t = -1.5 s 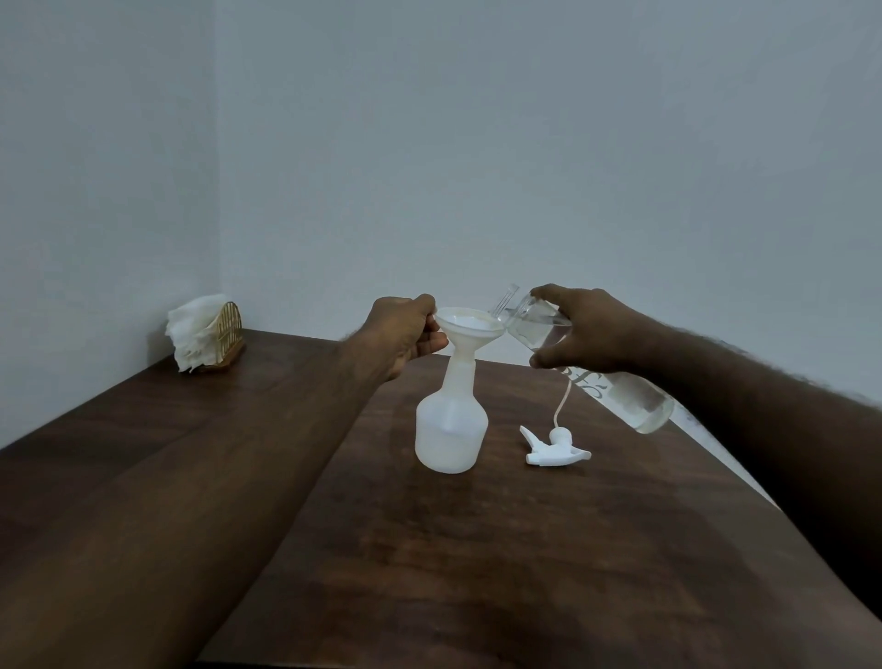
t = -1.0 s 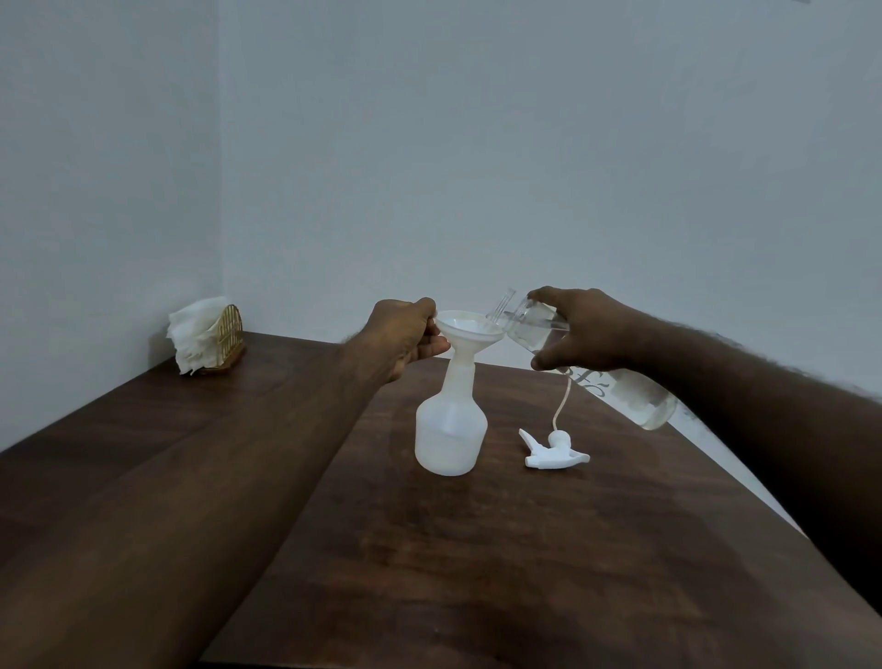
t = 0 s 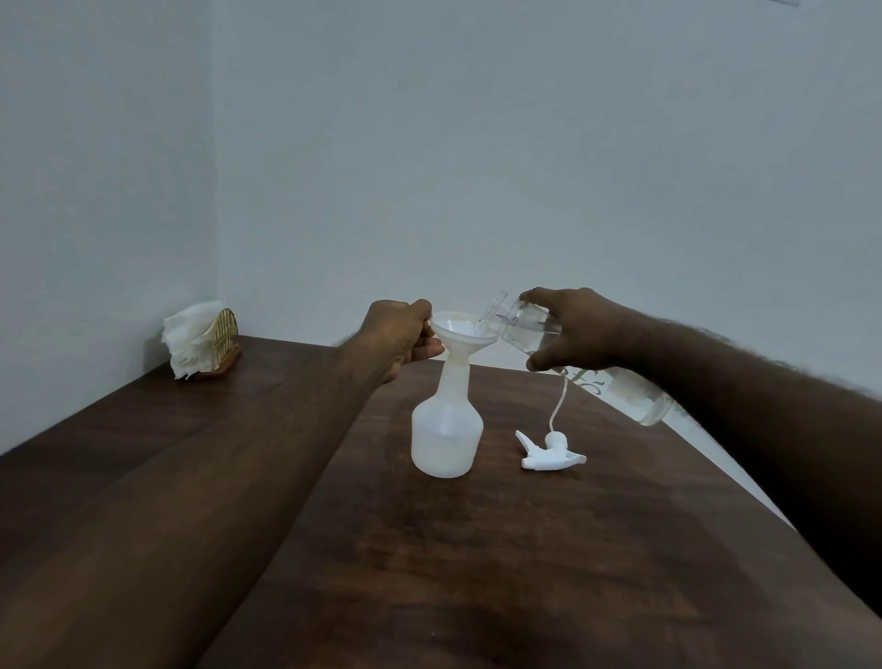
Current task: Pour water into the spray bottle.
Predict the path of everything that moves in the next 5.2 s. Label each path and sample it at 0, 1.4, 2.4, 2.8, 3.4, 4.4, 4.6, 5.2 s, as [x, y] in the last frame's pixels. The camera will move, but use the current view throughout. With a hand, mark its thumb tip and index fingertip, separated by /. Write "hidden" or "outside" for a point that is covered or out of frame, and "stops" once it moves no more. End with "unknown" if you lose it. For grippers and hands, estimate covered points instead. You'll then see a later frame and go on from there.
clear plastic water bottle: [584, 367] [587, 359] [590, 356] stops

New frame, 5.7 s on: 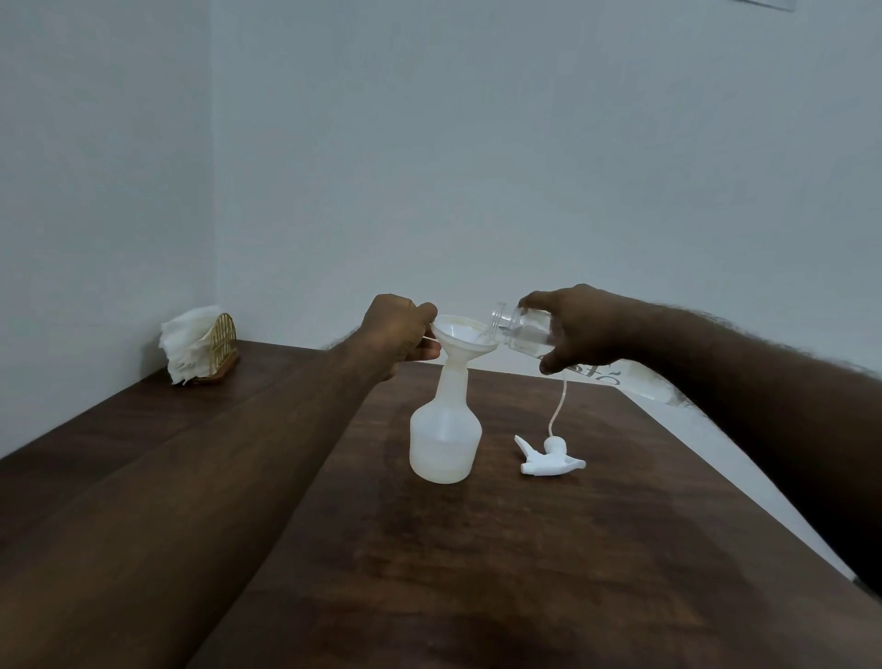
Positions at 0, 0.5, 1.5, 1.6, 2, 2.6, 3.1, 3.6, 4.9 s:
clear plastic water bottle: [590, 359] [592, 355] [596, 350] [597, 350] [600, 351] [602, 349] [601, 343] [603, 339] [598, 328]
right hand: [536, 364]/[513, 300] [539, 363]/[514, 301] [544, 359]/[517, 295] [545, 359]/[519, 295] [548, 360]/[521, 295] [551, 360]/[523, 298] [550, 355]/[522, 293] [553, 353]/[522, 293] [559, 345]/[522, 292]

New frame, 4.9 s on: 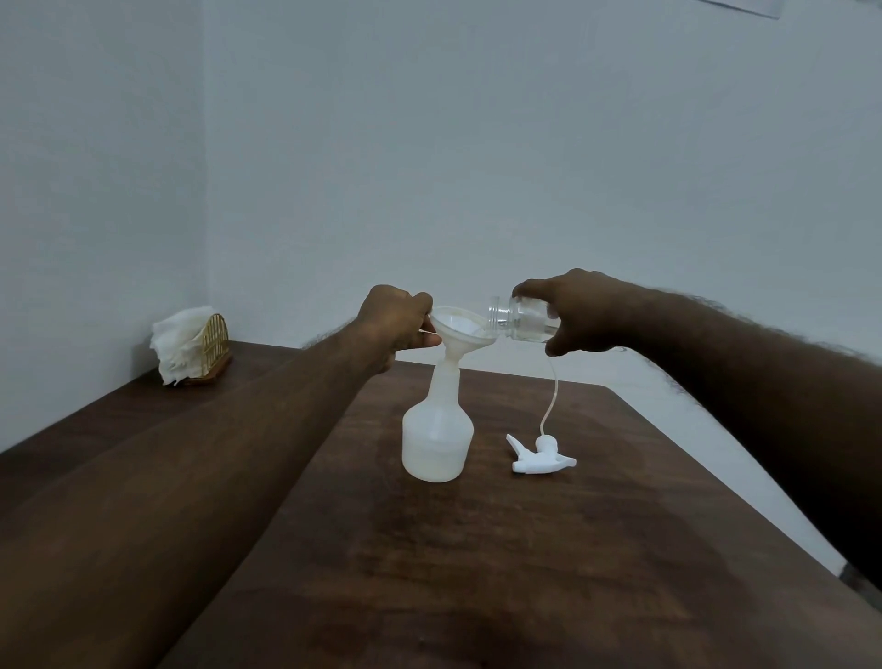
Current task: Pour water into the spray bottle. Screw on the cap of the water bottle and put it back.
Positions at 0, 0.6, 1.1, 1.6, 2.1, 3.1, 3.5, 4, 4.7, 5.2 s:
clear plastic water bottle: [587, 327] [583, 301] [575, 289] [573, 286] [566, 289] [567, 292] [570, 300] [576, 290] [490, 401] [350, 423]
white plastic funnel: [460, 330] [460, 332] [457, 331] [458, 331] [455, 331] [452, 338] [452, 339] [453, 339] [427, 347] [427, 347]
left hand: [427, 310]/[428, 316] [423, 312]/[426, 320] [421, 312]/[426, 320] [420, 313]/[426, 321] [418, 311]/[423, 318] [414, 324]/[416, 335] [413, 324]/[415, 335] [415, 322]/[418, 333] [392, 305]/[398, 345] [301, 438]/[267, 413]
right hand: [549, 344]/[513, 292] [549, 316]/[500, 284] [542, 305]/[490, 276] [539, 303]/[486, 270] [537, 306]/[498, 258] [550, 319]/[513, 288] [545, 325]/[518, 286] [555, 319]/[519, 287] [450, 381]/[493, 342] [313, 411]/[370, 371]

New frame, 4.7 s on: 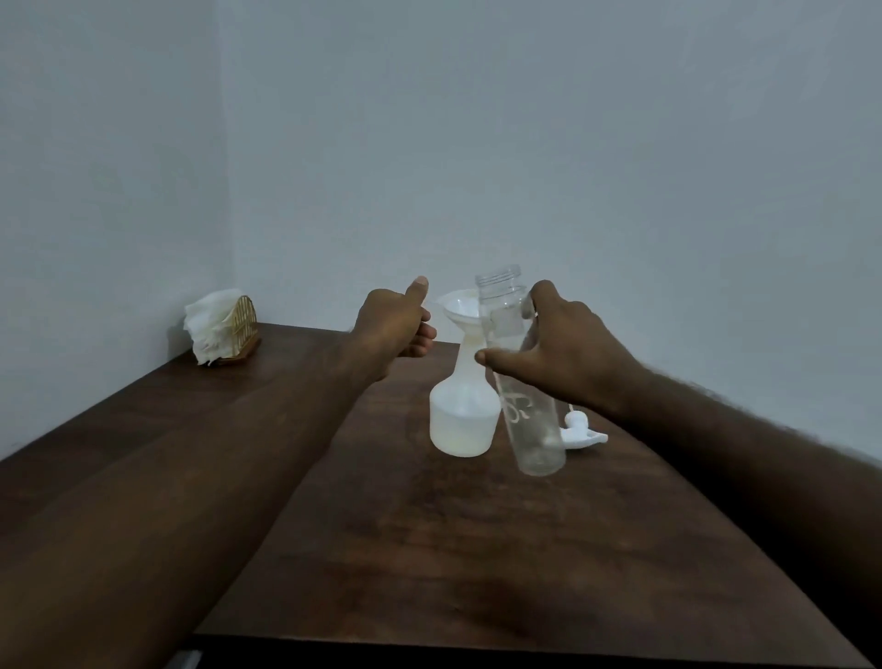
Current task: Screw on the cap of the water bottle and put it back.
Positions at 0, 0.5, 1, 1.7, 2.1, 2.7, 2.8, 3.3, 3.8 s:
clear plastic water bottle: [520, 372] [380, 395] [361, 382] [367, 384] [367, 384] [364, 380] [361, 380] stops
purple bottle cap: hidden [312, 426] [307, 420] [352, 249] [382, 247] [372, 291] [370, 290] [359, 289] [369, 291]
left hand: [417, 279]/[424, 320] [330, 413]/[297, 389] [331, 428]/[307, 409] [376, 253]/[331, 230] [405, 287]/[332, 237] [400, 347]/[375, 323] [401, 344]/[371, 321] [402, 339]/[359, 316] [396, 339]/[359, 312]
right hand: [479, 354]/[522, 314] [342, 384]/[397, 344] [329, 366]/[380, 337] [408, 227]/[415, 258] [367, 233]/[378, 234] [363, 310]/[357, 274] [360, 306]/[358, 271] [357, 272]/[366, 280] [424, 219]/[421, 265]

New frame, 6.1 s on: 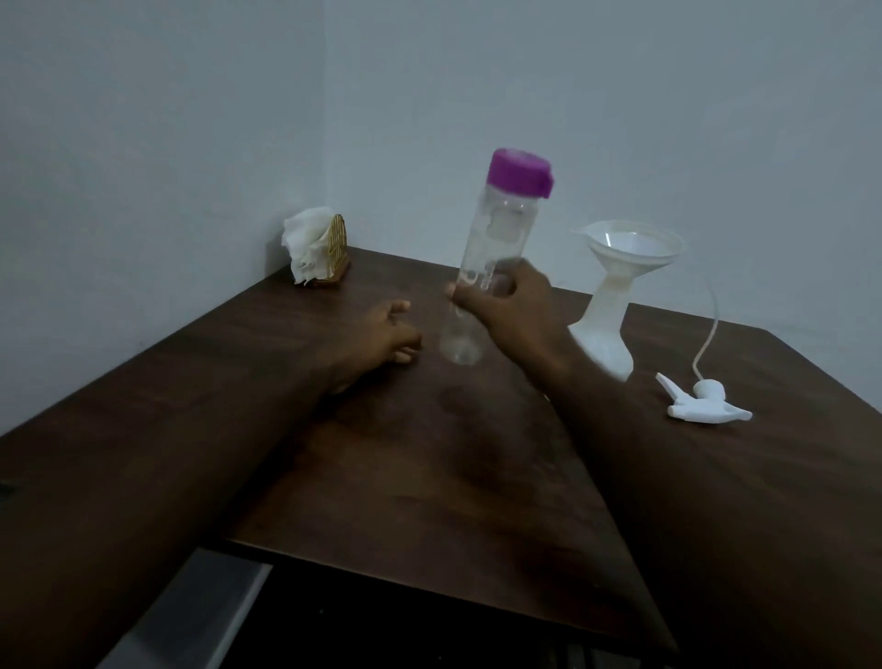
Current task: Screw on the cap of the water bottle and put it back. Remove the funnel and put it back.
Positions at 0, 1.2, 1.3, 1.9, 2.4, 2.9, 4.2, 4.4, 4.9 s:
clear plastic water bottle: [489, 262] [435, 212] stops
purple bottle cap: [520, 174] [442, 161] stops
white plastic funnel: [631, 248] [631, 248] [631, 248] [631, 248] [631, 248] [631, 248] [605, 231] [621, 216] [617, 231]
left hand: [425, 334]/[411, 303] [425, 302]/[419, 298] [423, 301]/[417, 298] [459, 323]/[455, 319] [601, 334]/[554, 284] [629, 347]/[585, 302] [589, 332]/[560, 305] [586, 328]/[555, 306] [581, 319]/[553, 298]
right hand: [449, 284]/[480, 268] [419, 232]/[449, 218] [416, 244]/[453, 234] [455, 309]/[451, 310] [614, 269]/[614, 276] [655, 245]/[700, 177] [641, 215]/[662, 250] [657, 214]/[673, 247] [660, 216]/[677, 253]

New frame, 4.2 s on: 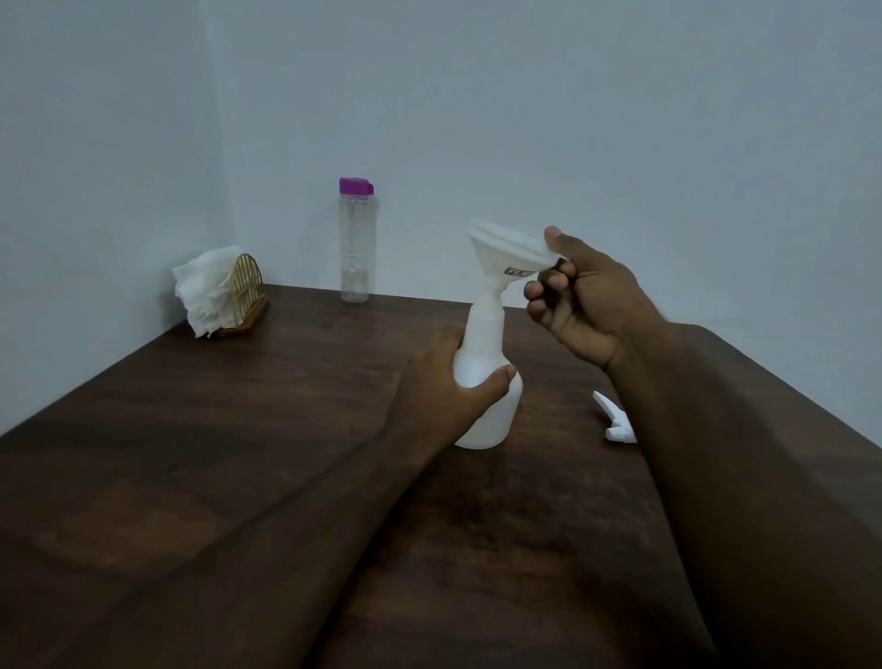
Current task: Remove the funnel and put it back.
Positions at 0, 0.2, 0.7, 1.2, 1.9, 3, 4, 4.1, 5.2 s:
white plastic funnel: [507, 257] [522, 240] [518, 256] [496, 267] [487, 263] [528, 249] [369, 246] [348, 277] [379, 290]
left hand: [510, 365]/[479, 337] [506, 361]/[475, 338] [499, 352]/[472, 330] [498, 347]/[472, 326] [492, 348]/[465, 325] [493, 350]/[466, 329] [322, 358]/[319, 340] [343, 370]/[336, 346] [324, 352]/[336, 337]
right hand: [545, 236]/[568, 273] [561, 233]/[579, 269] [562, 236]/[583, 276] [538, 245]/[557, 283] [528, 237]/[547, 278] [566, 246]/[579, 283] [374, 216]/[407, 222] [362, 253]/[368, 252] [380, 298]/[389, 301]

